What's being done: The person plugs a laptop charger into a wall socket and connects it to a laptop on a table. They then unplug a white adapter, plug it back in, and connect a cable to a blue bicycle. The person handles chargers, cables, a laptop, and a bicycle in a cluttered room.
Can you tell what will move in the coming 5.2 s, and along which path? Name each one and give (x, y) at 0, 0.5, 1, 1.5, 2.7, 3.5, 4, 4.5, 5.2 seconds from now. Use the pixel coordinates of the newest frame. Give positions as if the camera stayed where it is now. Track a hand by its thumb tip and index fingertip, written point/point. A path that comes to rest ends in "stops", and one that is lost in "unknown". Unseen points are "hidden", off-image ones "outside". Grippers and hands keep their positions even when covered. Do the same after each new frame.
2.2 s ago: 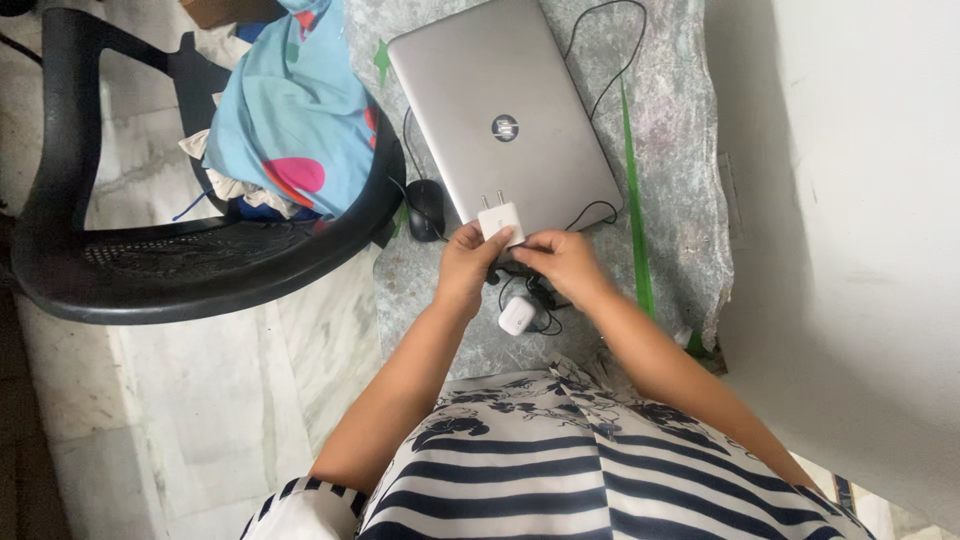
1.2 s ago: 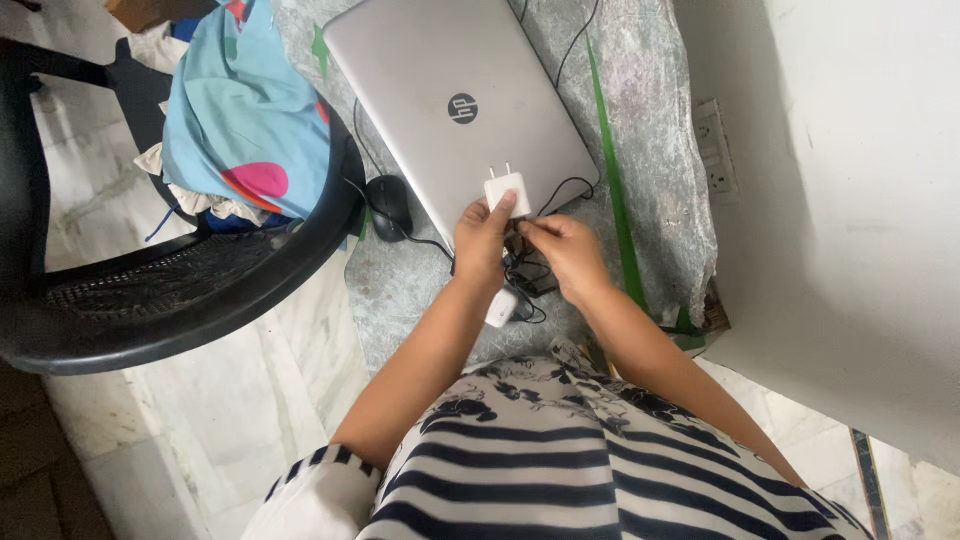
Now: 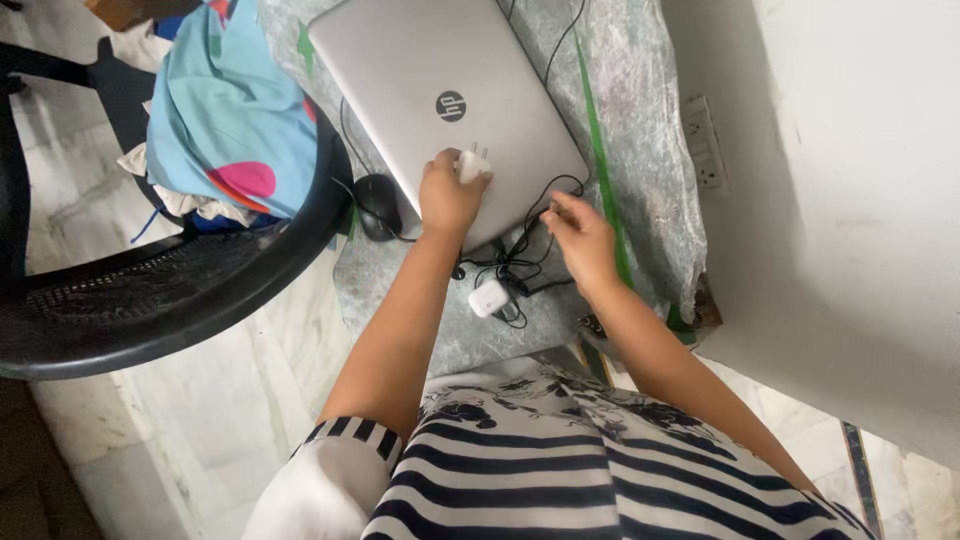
white power adapter: (473, 165) (472, 202) stops
white earbuds case: (487, 299) (487, 299) (493, 294) (490, 291) (436, 259) (474, 183) stops
black smartwatch: (511, 279) (511, 279) (511, 279) (511, 279) (511, 279) (511, 279) (517, 251) (511, 290) (496, 295)
long black USB cable: (540, 210) (532, 221) (532, 221) (532, 221) (532, 221) (532, 221) (532, 221) (532, 221) (523, 237)
short black charging cable: (514, 318) (514, 318) (507, 319) (521, 288) (617, 229) (583, 230) stops
left hand: (489, 174)/(459, 154) (470, 231)/(457, 209) (478, 315)/(498, 292) (491, 298)/(484, 275) (441, 269)/(423, 243) (473, 189)/(458, 165) (483, 293)/(476, 278) (521, 309)/(517, 294) (506, 314)/(500, 273)
right hand: (549, 221)/(554, 199) (535, 295)/(530, 282) (506, 337)/(502, 315) (515, 303)/(515, 287) (626, 225)/(631, 222) (563, 268)/(555, 249) (522, 273)/(515, 266) (525, 293)/(527, 283) (521, 287)/(522, 270)

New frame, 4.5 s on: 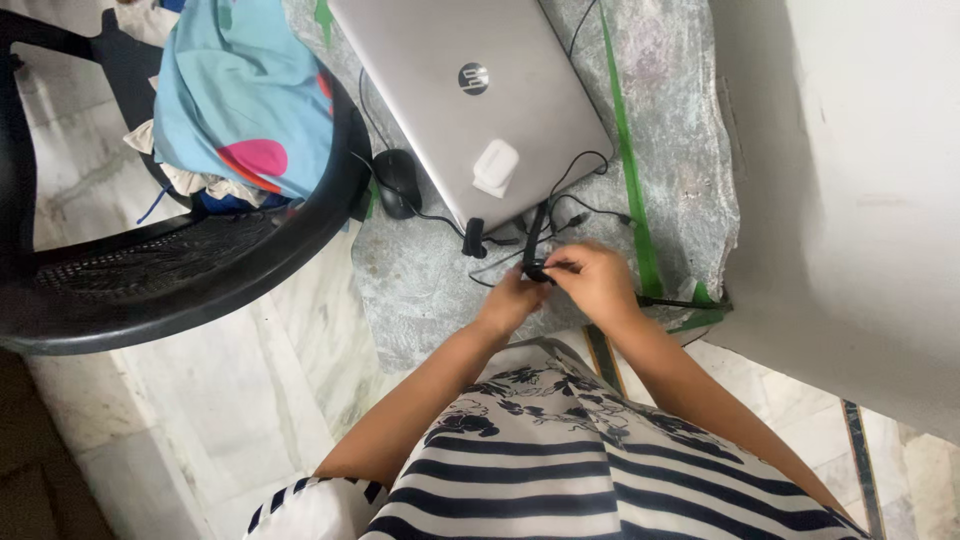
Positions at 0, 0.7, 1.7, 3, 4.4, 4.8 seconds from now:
black smartwatch: (534, 268) (531, 265) (530, 279) (543, 137) (538, 202) (538, 202)
long black USB cable: (555, 195) (556, 209) (554, 177) (578, 242) stops
left hand: (542, 288)/(537, 274) (538, 287)/(531, 246) (520, 302)/(538, 280) (486, 191)/(495, 160) (386, 510)/(379, 513) outside
right hand: (550, 270)/(552, 259) (556, 257)/(558, 240) (593, 216)/(597, 208) (552, 149)/(553, 138) (492, 454)/(485, 434) outside

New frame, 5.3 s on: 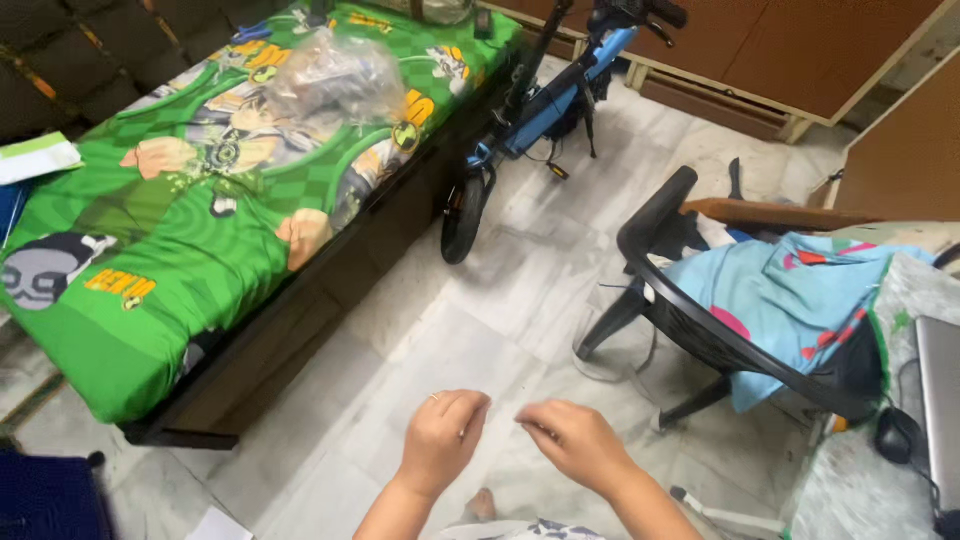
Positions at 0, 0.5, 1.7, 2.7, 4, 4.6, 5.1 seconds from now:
left hand: (487, 404)/(485, 399) (501, 232)/(501, 223) outside outside outside outside outside
right hand: (534, 427)/(528, 415) (566, 258)/(562, 249) outside outside outside outside outside

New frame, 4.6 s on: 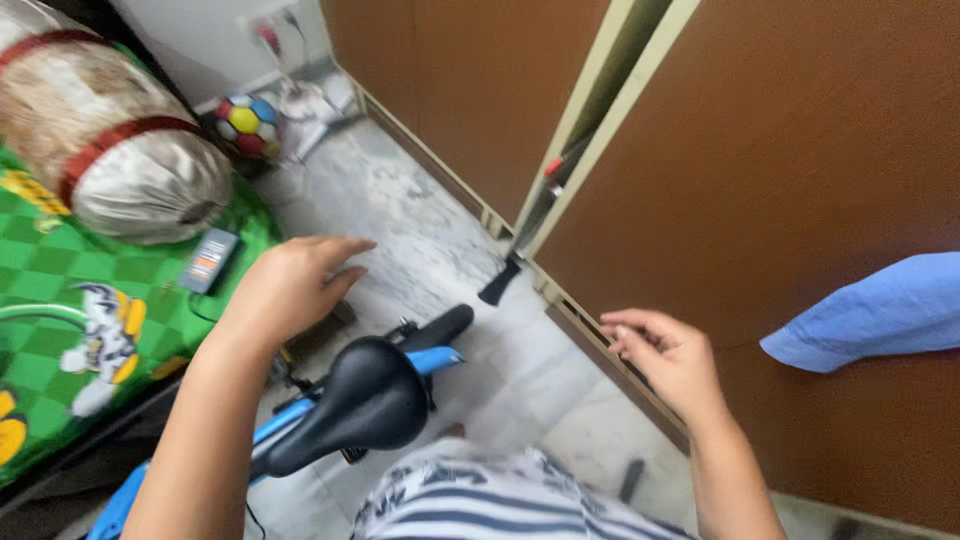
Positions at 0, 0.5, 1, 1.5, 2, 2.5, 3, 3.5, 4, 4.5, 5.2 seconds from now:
black charger brick with cord and plug: (209, 260) (209, 260) (209, 260) (209, 260) (209, 260) (209, 260) (209, 260) (209, 260) (292, 18) (300, 26) (301, 27)
left hand: (359, 276)/(367, 244) (474, 169)/(479, 150) (450, 114)/(441, 79) (349, 30)/outside outside outside (245, 5)/outside (253, 20)/(240, 8) (257, 31)/(245, 10) (245, 42)/(242, 22) (253, 59)/(246, 41)
right hand: (622, 333)/(610, 320) (651, 220)/(639, 214) (555, 116)/(540, 115) (422, 32)/(413, 37) outside (284, 3)/(282, 6) (293, 11)/(293, 17) (289, 3)/(297, 22) (292, 5)/(299, 24) (300, 27)/(308, 25) (303, 32)/(306, 35)

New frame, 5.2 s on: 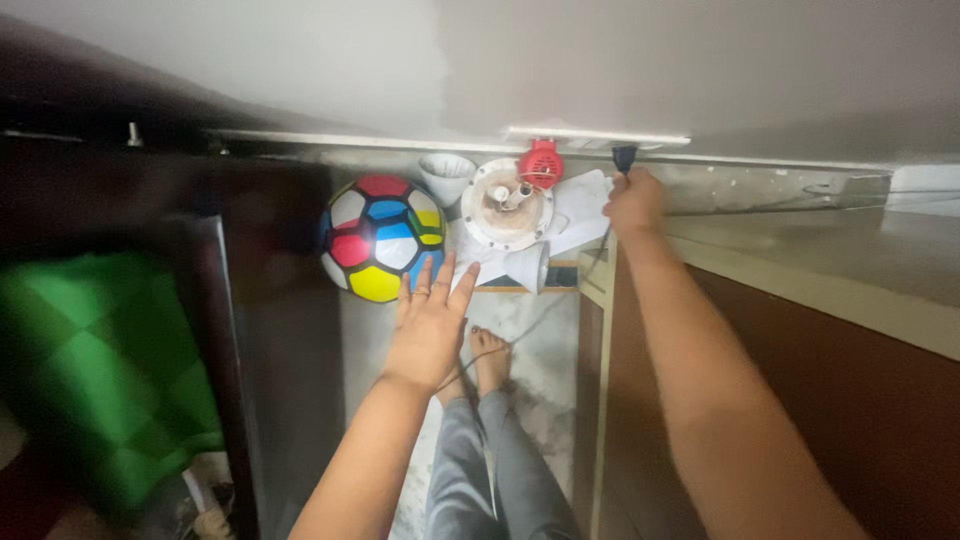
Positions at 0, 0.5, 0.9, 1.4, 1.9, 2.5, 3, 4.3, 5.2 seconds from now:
black charger brick with cord and plug: (624, 158) (626, 163) (639, 193) (518, 320) (381, 527) outside outside hidden outside
left hand: (456, 321)/(477, 263) (460, 327)/(473, 270) (453, 329)/(458, 272) (471, 388)/(462, 324) outside unknown
right hand: (617, 173)/(616, 184) (630, 184)/(626, 192) (626, 207)/(633, 217) (507, 341)/(509, 345) outside outside outside unknown

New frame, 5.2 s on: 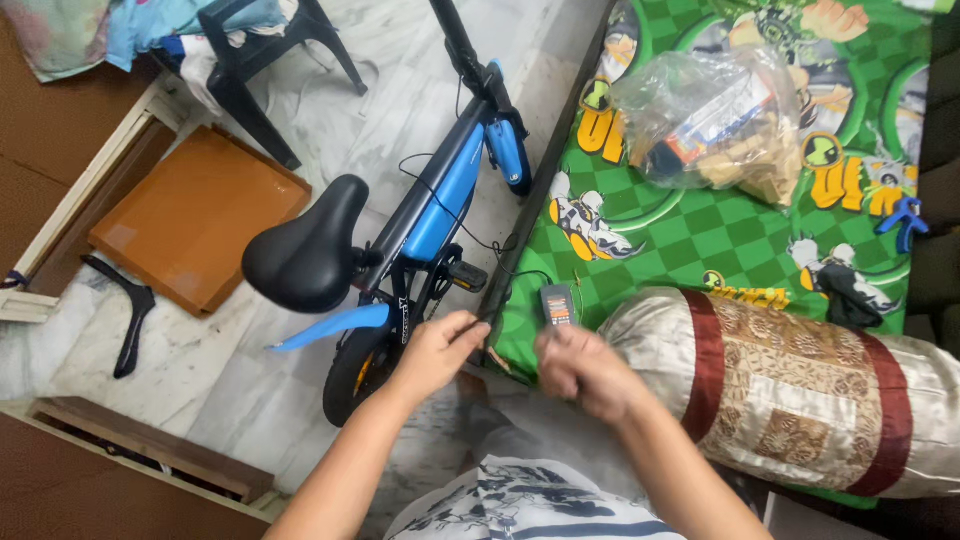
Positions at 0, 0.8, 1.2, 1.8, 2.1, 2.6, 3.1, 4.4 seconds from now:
black charger brick with cord and plug: (558, 307) (557, 302) (553, 307) (517, 299) (397, 362) (242, 328) (128, 290) (3, 138)
left hand: (486, 339)/(479, 342) (482, 393)/(478, 393) (464, 403)/(462, 397) (421, 376)/(423, 370) (312, 315)/(314, 298) outside outside outside
right hand: (557, 336)/(550, 353) (542, 358)/(563, 303) (540, 358)/(569, 307) (510, 332)/(540, 310) (460, 367)/(443, 352) (410, 351)/(421, 274) (302, 336)/(310, 250) (72, 220)/(104, 186)

